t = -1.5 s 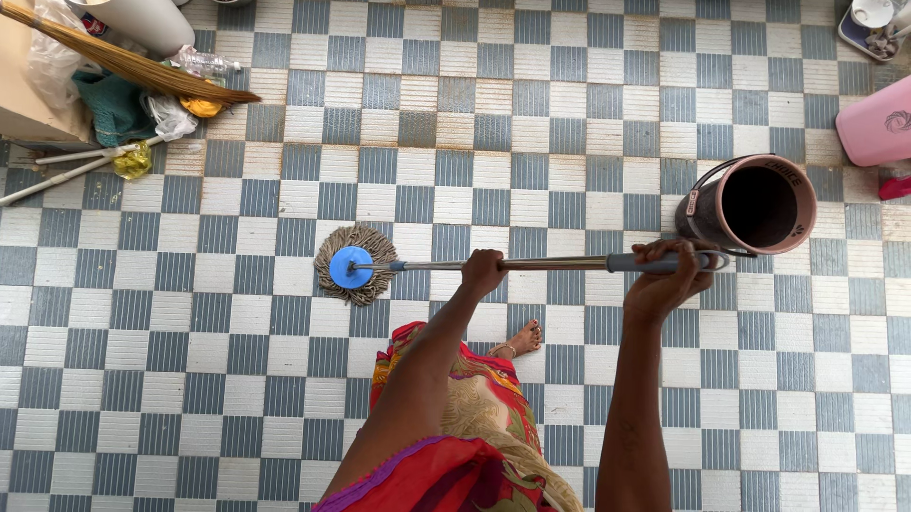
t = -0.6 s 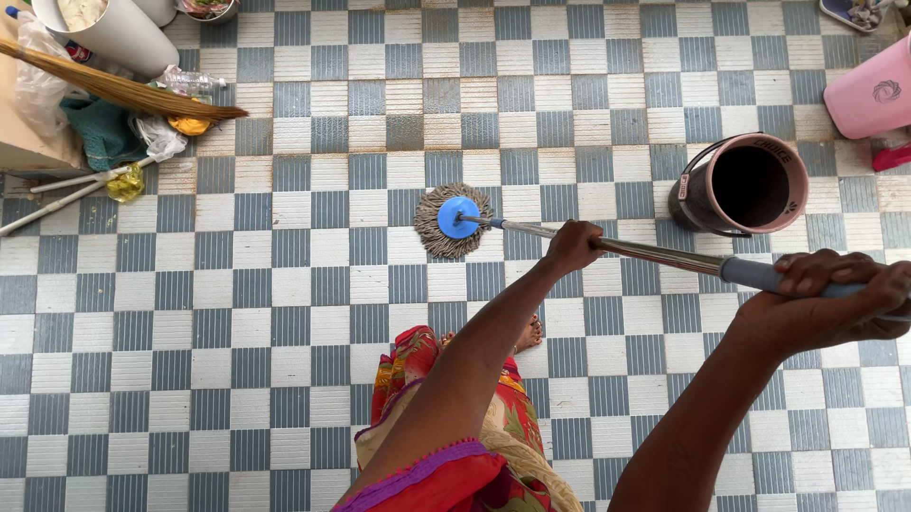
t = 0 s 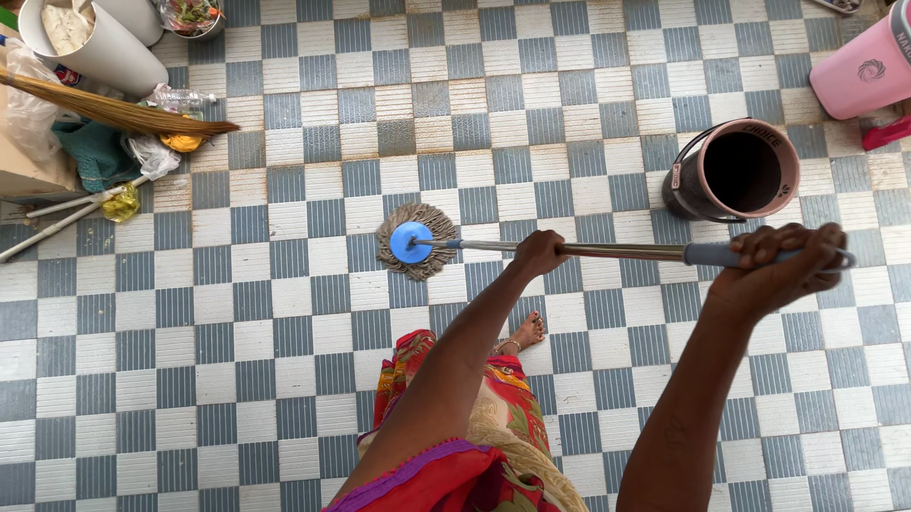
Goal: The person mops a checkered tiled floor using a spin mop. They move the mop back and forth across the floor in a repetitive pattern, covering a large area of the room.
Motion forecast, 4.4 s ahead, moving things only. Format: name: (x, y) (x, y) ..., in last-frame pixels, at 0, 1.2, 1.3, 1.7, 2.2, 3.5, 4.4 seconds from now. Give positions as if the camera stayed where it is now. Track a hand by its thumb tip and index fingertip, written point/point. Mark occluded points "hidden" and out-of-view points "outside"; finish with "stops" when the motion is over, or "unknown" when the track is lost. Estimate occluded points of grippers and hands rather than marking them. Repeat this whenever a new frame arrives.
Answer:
spin mop with blue head and metal handle: (579, 249) (596, 257) (612, 258) (626, 259) (531, 264) (643, 241) (550, 283)
left hand: (570, 255)/(558, 258) (574, 255)/(571, 256) (594, 254)/(589, 257) (611, 261)/(604, 263) (519, 269)/(509, 272) (625, 246)/(617, 246) (525, 281)/(520, 280)
right hand: (835, 229)/(821, 241) (847, 269)/(817, 290) (874, 290)/(856, 293) outside/(873, 310) (706, 210)/(693, 242) outside/(897, 261) (724, 211)/(715, 247)

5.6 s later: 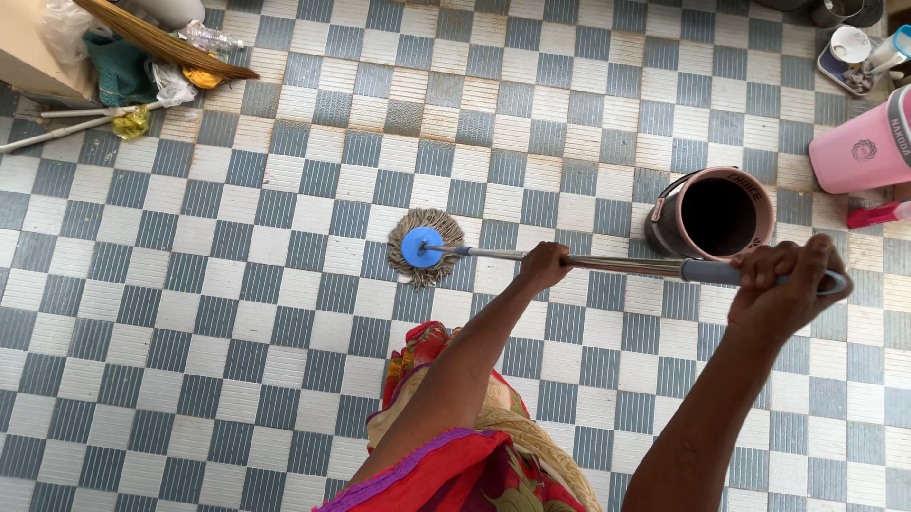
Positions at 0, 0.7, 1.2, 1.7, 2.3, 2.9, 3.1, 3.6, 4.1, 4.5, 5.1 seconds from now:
spin mop with blue head and metal handle: (585, 262) (482, 283) (534, 282) (577, 297) (491, 307) (481, 318) (508, 322) (560, 340) (502, 331) (455, 330) (553, 341)
left hand: (571, 267)/(564, 270) (478, 285)/(467, 290) (522, 277)/(519, 282) (574, 293)/(561, 299) (489, 302)/(479, 306) (480, 307)/(472, 311) (509, 309)/(499, 312) (559, 332)/(548, 332) (503, 326)/(490, 327) (454, 321)/(447, 323) (558, 318)/(539, 326)
right hand: (824, 241)/(788, 275) (624, 233)/(609, 267) (729, 283)/(729, 289) (809, 345)/(758, 374) (663, 299)/(654, 307) (645, 320)/(649, 324) (684, 360)/(672, 368) (785, 438)/(736, 452) (694, 349)/(688, 351) (596, 322)/(579, 353) (763, 421)/(758, 422)

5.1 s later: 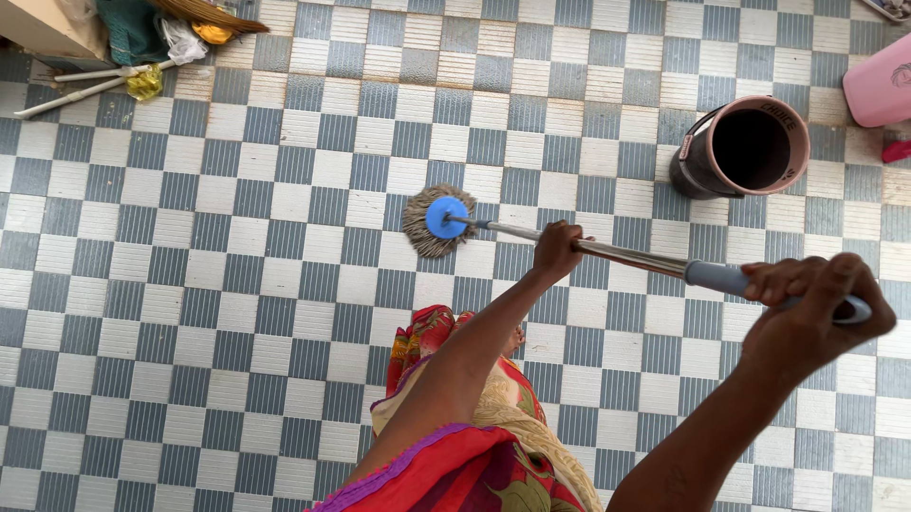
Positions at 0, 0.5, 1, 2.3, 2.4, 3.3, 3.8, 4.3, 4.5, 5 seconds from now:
spin mop with blue head and metal handle: (596, 249) (631, 255) (540, 256) (678, 253) (674, 257) (580, 305) (656, 318) (643, 330) (607, 332) (547, 341)
left hand: (594, 240)/(575, 250) (615, 255)/(606, 260) (530, 261)/(521, 261) (659, 257)/(646, 259) (658, 261)/(644, 264) (556, 297)/(551, 301) (635, 305)/(623, 306) (626, 321)/(614, 325) (593, 323)/(582, 326) (532, 329)/(526, 328)
right hand: (839, 270)/(829, 279) outside/(865, 307) (730, 194)/(710, 230) outside outside (814, 287)/(797, 301) outside/(884, 423) outside/(889, 424) (884, 379)/(863, 385) (756, 354)/(751, 359)

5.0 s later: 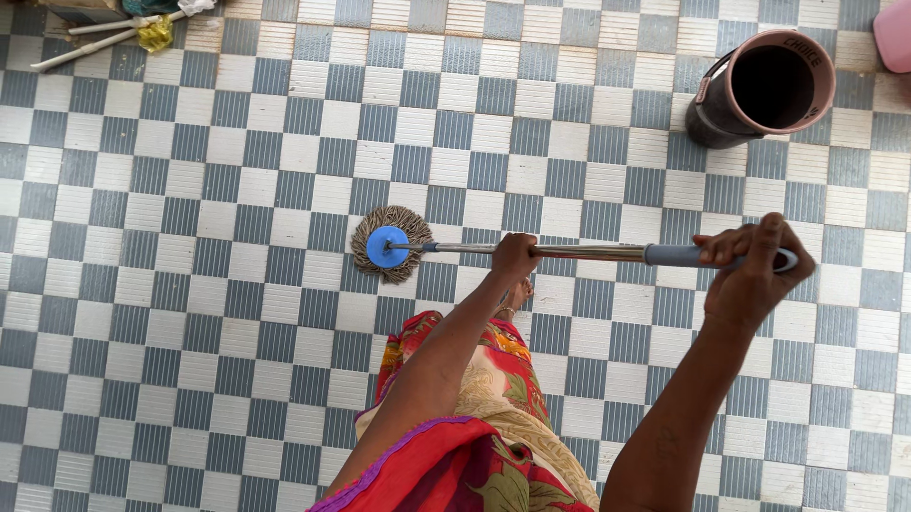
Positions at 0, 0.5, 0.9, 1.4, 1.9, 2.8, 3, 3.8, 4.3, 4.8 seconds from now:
spin mop with blue head and metal handle: (554, 252) (609, 255) (606, 251) (507, 257) (540, 272) (602, 289) (571, 297) (652, 309) (679, 312) (588, 322)
left hand: (539, 254)/(533, 254) (600, 252)/(586, 255) (598, 253)/(586, 257) (503, 258)/(496, 262) (528, 262)/(522, 267) (587, 282)/(579, 287) (556, 290)/(548, 294) (639, 285)/(619, 296) (654, 300)/(643, 306) (564, 312)/(557, 314)
right hand: (771, 222)/(765, 233) (874, 293)/(831, 317) (886, 283)/(838, 294) (682, 201)/(668, 224) (751, 237)/(734, 254) (879, 290)/(876, 289) (799, 276)/(783, 286) outside outside (815, 312)/(790, 335)

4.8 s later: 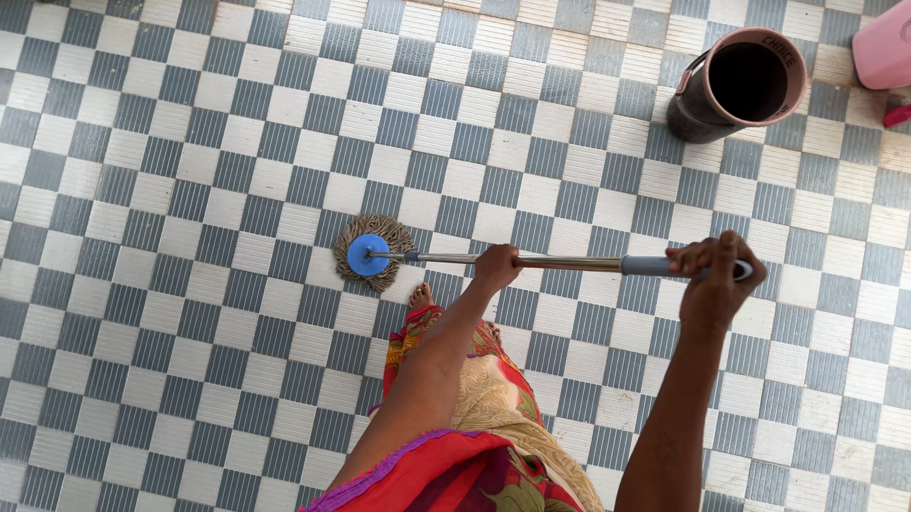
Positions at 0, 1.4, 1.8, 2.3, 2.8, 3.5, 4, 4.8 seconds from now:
spin mop with blue head and metal handle: (535, 262) (615, 283) (531, 292) (548, 312) (593, 338) (491, 321) (542, 336) (551, 332)
left hand: (521, 265)/(514, 267) (601, 279)/(589, 284) (519, 288)/(512, 290) (547, 296)/(530, 304) (587, 327)/(575, 328) (486, 307)/(481, 308) (550, 315)/(528, 321) (547, 320)/(534, 320)
right hand: (729, 233)/(707, 258) (900, 326)/(865, 341) (727, 288)/(701, 317) (766, 364)/(755, 369) (839, 472)/(788, 479) (655, 366)/(629, 391) (749, 433)/(740, 436) (769, 439)/(775, 442)

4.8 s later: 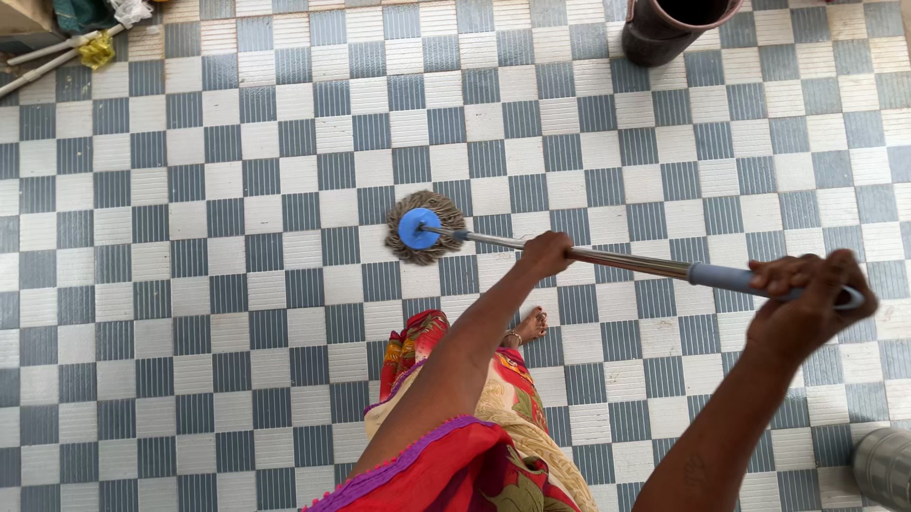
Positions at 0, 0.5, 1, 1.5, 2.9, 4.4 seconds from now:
spin mop with blue head and metal handle: (588, 256) (498, 250) (552, 233) (578, 237) (633, 249) (563, 292)
left hand: (577, 255)/(564, 260) (487, 252)/(480, 254) (536, 230)/(532, 235) (567, 237)/(557, 241) (620, 252)/(603, 252) (569, 280)/(546, 287)
right hand: (836, 263)/(841, 268) (655, 217)/(635, 252) (757, 224)/(720, 262) (818, 247)/(802, 258) (910, 298)/(852, 318) (792, 332)/(768, 350)

